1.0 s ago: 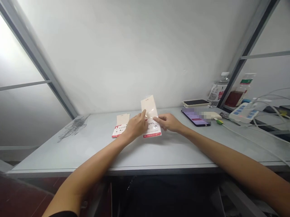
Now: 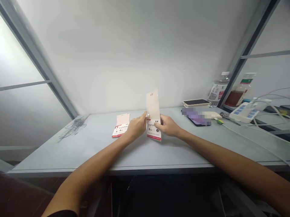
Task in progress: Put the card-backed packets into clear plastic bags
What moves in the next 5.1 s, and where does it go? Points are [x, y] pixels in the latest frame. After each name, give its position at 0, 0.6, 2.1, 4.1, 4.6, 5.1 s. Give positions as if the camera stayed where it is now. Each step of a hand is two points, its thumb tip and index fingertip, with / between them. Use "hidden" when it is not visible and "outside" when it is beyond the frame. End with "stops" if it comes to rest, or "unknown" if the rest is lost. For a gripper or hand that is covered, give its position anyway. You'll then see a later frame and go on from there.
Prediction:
pink card-backed packet: [154, 116] [153, 117] [156, 108] [128, 123] [143, 117] [144, 119]
clear plastic snap bag: [154, 115] [153, 116] [155, 106] [170, 124] [164, 120] [166, 108]
left hand: [146, 119]/[146, 113] [146, 120]/[146, 122] [144, 112]/[142, 108] [132, 123]/[125, 123] [143, 113]/[141, 118] [144, 115]/[142, 121]

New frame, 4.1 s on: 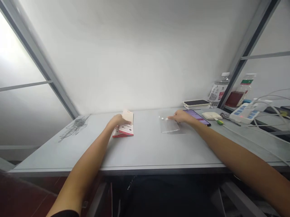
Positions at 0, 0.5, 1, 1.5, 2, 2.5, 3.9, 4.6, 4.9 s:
pink card-backed packet: [127, 122] [142, 116] [143, 119] [143, 124] [144, 119] [141, 113] [141, 111] [143, 110] [143, 113]
clear plastic snap bag: [169, 124] [163, 120] [164, 109] [168, 103] [165, 106] [157, 114] stops
left hand: [131, 123]/[124, 123] [141, 112]/[139, 118] [142, 114]/[140, 120] [143, 118]/[140, 124] [143, 115]/[140, 121] [139, 110]/[135, 117] [138, 109]/[133, 115] [138, 109]/[134, 115] [139, 109]/[137, 113]
right hand: [168, 118]/[175, 119] [162, 110]/[164, 113] [165, 105]/[161, 99] [172, 100]/[169, 95] [170, 101]/[167, 97] [160, 109]/[153, 109] [156, 113]/[149, 116] [154, 115]/[148, 119] [151, 118]/[147, 121]

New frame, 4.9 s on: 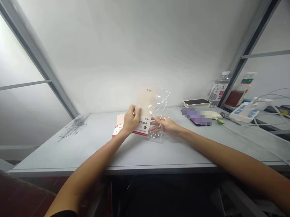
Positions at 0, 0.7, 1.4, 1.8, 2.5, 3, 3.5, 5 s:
pink card-backed packet: [145, 112] [150, 115] [154, 117] [154, 115] [153, 116] [153, 117] [152, 117] [159, 112]
clear plastic snap bag: [158, 115] [157, 115] [154, 117] [154, 114] [153, 115] [153, 117] [152, 117] [159, 112]
left hand: [140, 108]/[138, 113] [147, 116]/[147, 120] [148, 117]/[146, 122] [144, 110]/[145, 116] [148, 115]/[149, 121] [149, 116]/[148, 122] [150, 116]/[147, 122] [138, 110]/[139, 114]
right hand: [153, 118]/[148, 121] [155, 119]/[154, 120] [155, 116]/[152, 119] [155, 117]/[152, 120] [154, 121]/[151, 122] [154, 123]/[151, 123] [153, 123]/[150, 123] [158, 114]/[157, 117]

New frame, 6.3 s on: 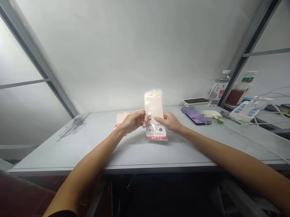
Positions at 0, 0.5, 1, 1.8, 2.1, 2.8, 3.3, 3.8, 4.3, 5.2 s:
pink card-backed packet: [155, 116] [154, 121] [154, 132] stops
clear plastic snap bag: [155, 115] [154, 120] [153, 130] stops
pink card-backed packet: [120, 121] [120, 121] [124, 123] [122, 124] [120, 122] [121, 120] [147, 117] [146, 112] [145, 115] [144, 112]
clear plastic snap bag: hidden hidden [176, 124] [174, 120] [175, 122] [175, 122] [165, 110] [163, 112] [170, 104] [161, 114]
left hand: [144, 111]/[143, 118] [140, 109]/[137, 116] [128, 120]/[119, 123] [127, 126]/[118, 126] [125, 123]/[117, 121] [125, 121]/[118, 120] [145, 112]/[144, 117] [142, 110]/[142, 115] [143, 111]/[143, 107] [139, 108]/[137, 101]
right hand: [155, 118]/[152, 120] [152, 122]/[151, 124] [165, 115]/[171, 115] [171, 118]/[179, 120] [170, 113]/[176, 114] [171, 112]/[175, 113] [165, 107]/[170, 111] [162, 110]/[166, 113] [169, 105]/[164, 98] [162, 111]/[153, 110]

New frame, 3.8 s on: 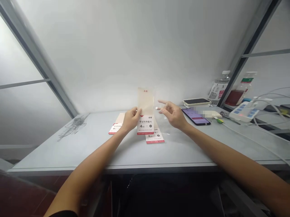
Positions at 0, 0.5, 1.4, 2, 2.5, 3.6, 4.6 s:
pink card-backed packet: [146, 112] [145, 115] [143, 111] [151, 114] [155, 117] stops
clear plastic snap bag: [163, 112] [169, 104] [160, 114] [159, 114] [156, 116] stops
left hand: [142, 109]/[142, 115] [142, 110]/[143, 107] [139, 108]/[137, 101] [146, 112]/[144, 104] [150, 118]/[145, 122] [140, 107]/[147, 116] [151, 116]/[149, 121]
right hand: [162, 110]/[166, 113] [169, 105]/[164, 98] [162, 110]/[152, 110] [154, 115]/[149, 118] [156, 114]/[153, 119] stops

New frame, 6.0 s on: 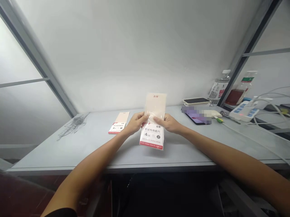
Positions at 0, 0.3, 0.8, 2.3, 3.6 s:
left hand: [150, 115]/[147, 122] [150, 116]/[148, 122] [150, 116]/[148, 123] [140, 117]/[135, 118] unknown
right hand: [154, 119]/[150, 124] [155, 116]/[151, 122] [155, 118]/[150, 122] [157, 117]/[160, 122] [169, 119]/[175, 119]

